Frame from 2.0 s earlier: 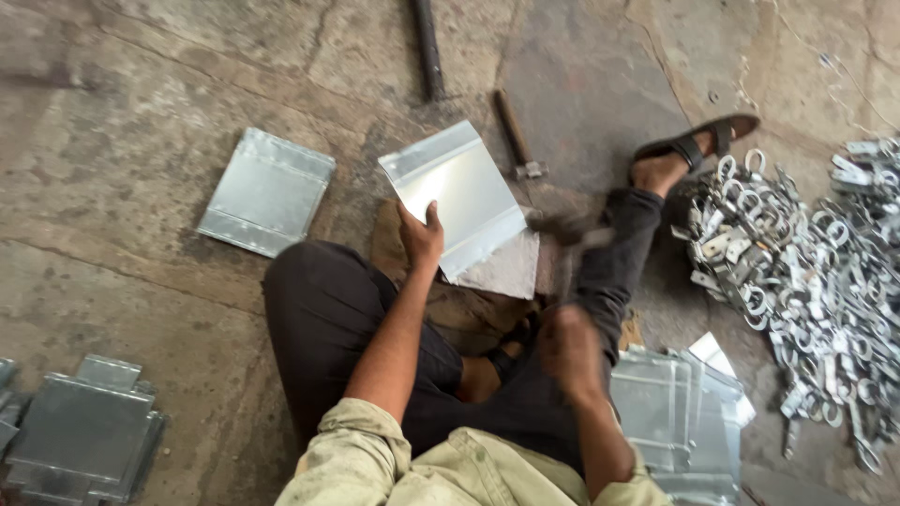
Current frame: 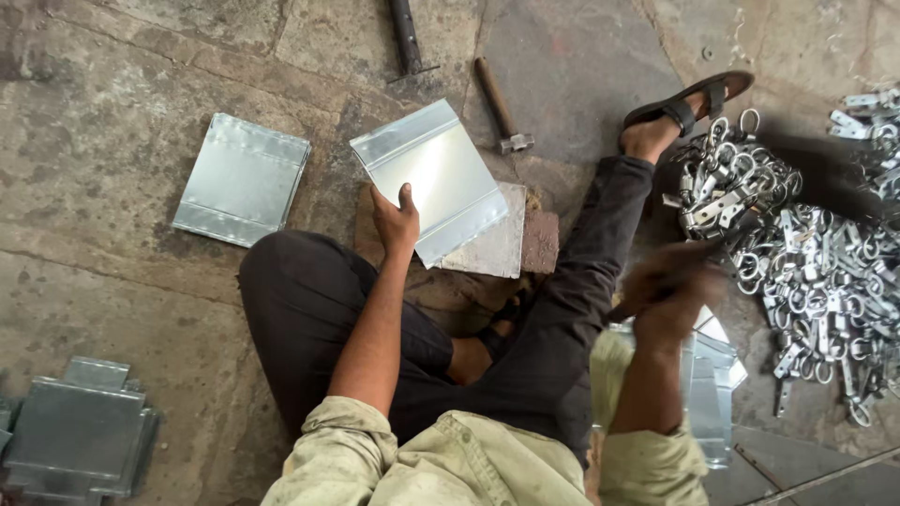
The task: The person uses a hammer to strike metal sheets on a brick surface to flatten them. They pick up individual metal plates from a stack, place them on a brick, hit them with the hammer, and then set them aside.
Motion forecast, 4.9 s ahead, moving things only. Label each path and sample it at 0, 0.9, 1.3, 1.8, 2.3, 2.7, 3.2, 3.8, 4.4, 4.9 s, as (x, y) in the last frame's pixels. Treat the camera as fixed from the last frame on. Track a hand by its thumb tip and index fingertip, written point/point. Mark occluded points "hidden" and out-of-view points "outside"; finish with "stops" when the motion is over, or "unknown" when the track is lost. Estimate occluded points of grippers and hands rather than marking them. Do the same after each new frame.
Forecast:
dark-handled ball-peen hammer: (752, 225) (525, 248) (761, 290) (811, 276) (646, 209) (518, 259) (662, 320) (670, 333) (675, 334) (792, 331)
right hand: (695, 275)/(650, 276) (545, 264)/(538, 277) (674, 312)/(645, 283) (741, 296)/(693, 293) (626, 279)/(615, 285) (540, 291)/(535, 298) (593, 320)/(571, 312) (606, 335)/(577, 318) (609, 336)/(582, 314) (686, 338)/(646, 331)

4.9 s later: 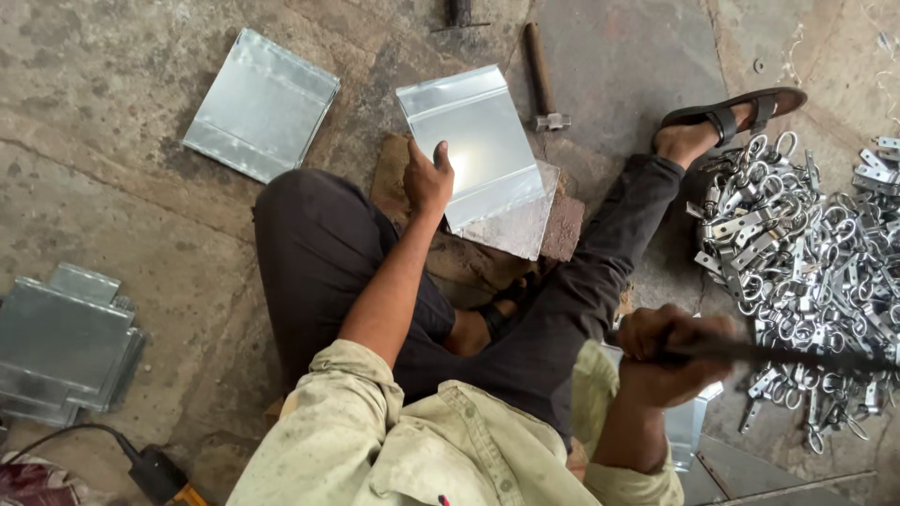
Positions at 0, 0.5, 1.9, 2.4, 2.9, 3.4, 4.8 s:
galvanized metal sheet with creased edges: (470, 146) (470, 144) (467, 145) (466, 143) (466, 146) (455, 152) (443, 193)
dark-handled ball-peen hammer: (802, 357) (656, 250) (671, 310) (540, 273) (524, 266) (543, 266) (544, 263)
left hand: (443, 143)/(412, 136) (443, 141)/(419, 135) (441, 142)/(413, 136) (435, 143)/(414, 138) (434, 145)/(410, 141) (431, 149)/(403, 143) (427, 191)/(385, 168)
right hand: (694, 346)/(654, 333) (634, 315)/(603, 320) (613, 352)/(578, 326) (538, 317)/(520, 325) (521, 302)/(511, 313) (539, 289)/(527, 299) (546, 275)/(523, 292)

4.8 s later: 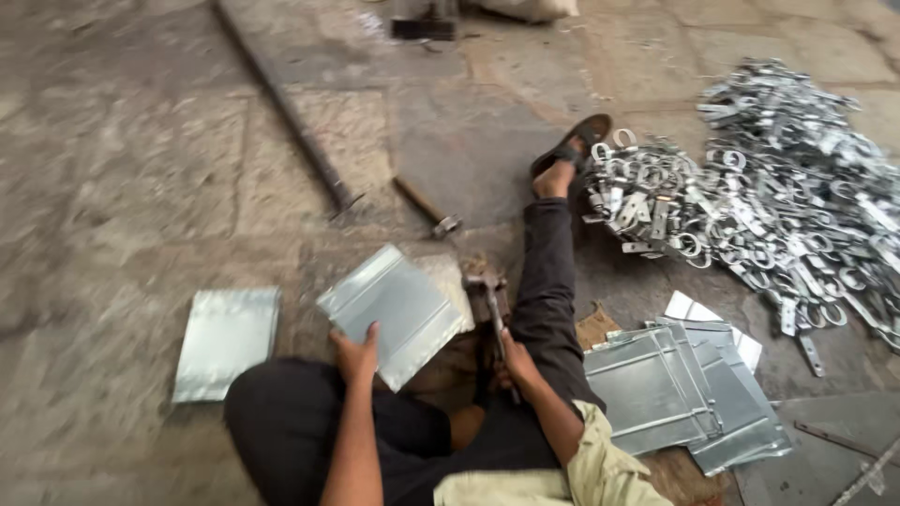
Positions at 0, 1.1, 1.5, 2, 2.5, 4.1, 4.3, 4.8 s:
galvanized metal sheet with creased edges: (390, 315) (395, 304) (373, 290) (368, 276) (366, 268) (375, 278) stops
dark-handled ball-peen hammer: (496, 320) (496, 321) (494, 320) (467, 343) (681, 362) (509, 331) (491, 280) (449, 322)
left hand: (374, 321)/(337, 323) (367, 311)/(325, 311) (320, 302)/(304, 295) (340, 271)/(298, 279) (339, 266)/(296, 270) (346, 274)/(304, 272) stops
right hand: (503, 328)/(497, 353) (499, 335)/(493, 353) (490, 352)/(495, 358) (470, 375)/(474, 382) (587, 332)/(566, 331) (535, 338)/(523, 346) (510, 325)/(514, 357) (485, 329)/(478, 339)

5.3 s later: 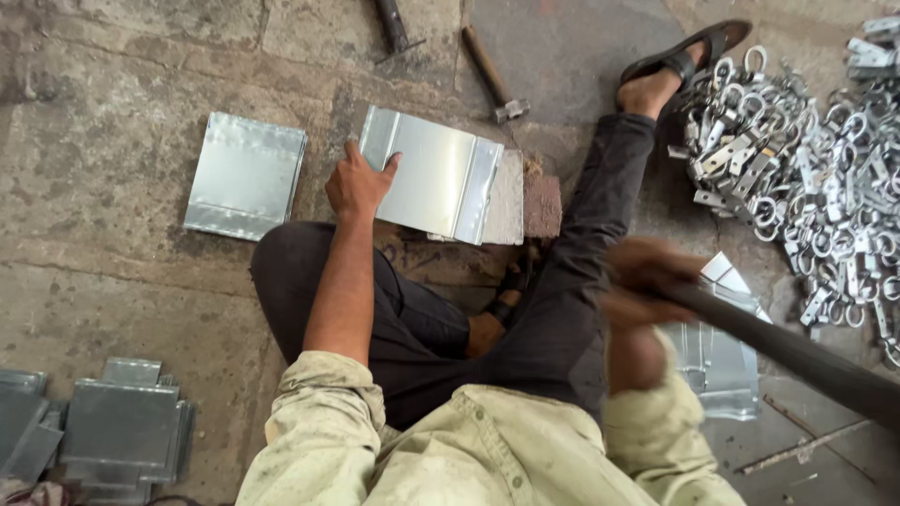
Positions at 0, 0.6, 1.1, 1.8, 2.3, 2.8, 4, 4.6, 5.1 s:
dark-handled ball-peen hammer: (795, 351) (833, 310) (704, 170) (757, 138) (566, 192) (533, 209) (528, 186) (521, 176) (515, 200)
left hand: (398, 159)/(350, 147) (400, 162)/(355, 155) (399, 164)/(352, 151) (400, 168)/(353, 155) (399, 169)/(347, 150) (400, 176)/(348, 155) (413, 199)/(344, 147) (414, 209)/(354, 151) (410, 201)/(349, 151)
right hand: (671, 271)/(630, 245) (731, 293)/(685, 256) (651, 253)/(623, 255) (685, 233)/(646, 226) (568, 230)/(555, 251) (552, 235)/(544, 247) (542, 217)/(535, 230) (542, 210)/(537, 230) (539, 230)/(532, 245)

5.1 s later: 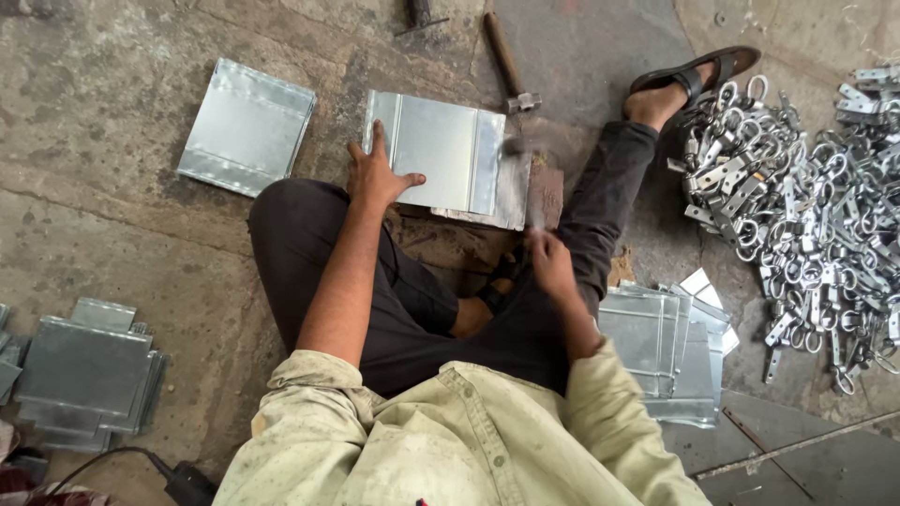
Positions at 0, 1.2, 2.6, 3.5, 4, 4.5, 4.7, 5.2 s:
dark-handled ball-peen hammer: (532, 194) (538, 187) (526, 233) (605, 222) (590, 206) (537, 182) (565, 159) (562, 172)
left hand: (425, 179)/(371, 119) (419, 164)/(366, 105) (428, 190)/(385, 126) (428, 177)/(385, 114) (430, 175)/(387, 113) (430, 178)/(389, 114) (429, 182)/(393, 116) (430, 185)/(396, 119)
right hand: (551, 226)/(541, 241) (552, 238)/(543, 257) (526, 272)/(529, 264) (584, 275)/(572, 276) (571, 253)/(562, 254) (544, 220)/(544, 224) (558, 214)/(551, 218) (545, 214)/(545, 207)

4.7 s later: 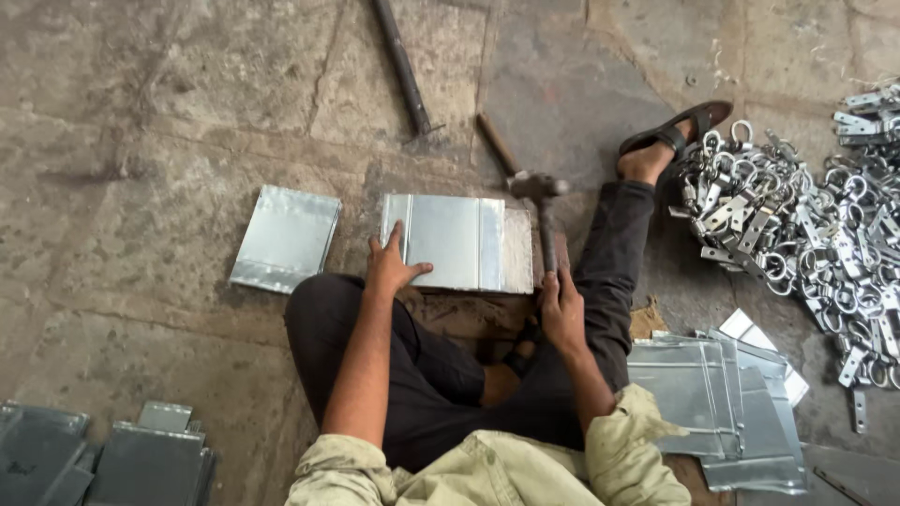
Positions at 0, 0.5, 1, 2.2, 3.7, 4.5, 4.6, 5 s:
galvanized metal sheet with creased edges: (443, 242) (446, 247) (440, 242) (464, 226) (443, 225) stops
dark-handled ball-peen hammer: (546, 232) (549, 244) (560, 291) (566, 283) (515, 292) (569, 257) (689, 226) (539, 291)
left hand: (434, 273)/(396, 224) (435, 275)/(399, 226) (394, 234)/(387, 236) (428, 269)/(404, 249) (420, 232)/(381, 230) stops
right hand: (550, 281)/(547, 286) (541, 284)/(542, 278) (566, 317)/(557, 333) (560, 309)/(552, 313) (524, 329)/(524, 346) (582, 303)/(570, 328) (672, 297)/(635, 303) (557, 329)/(543, 333)

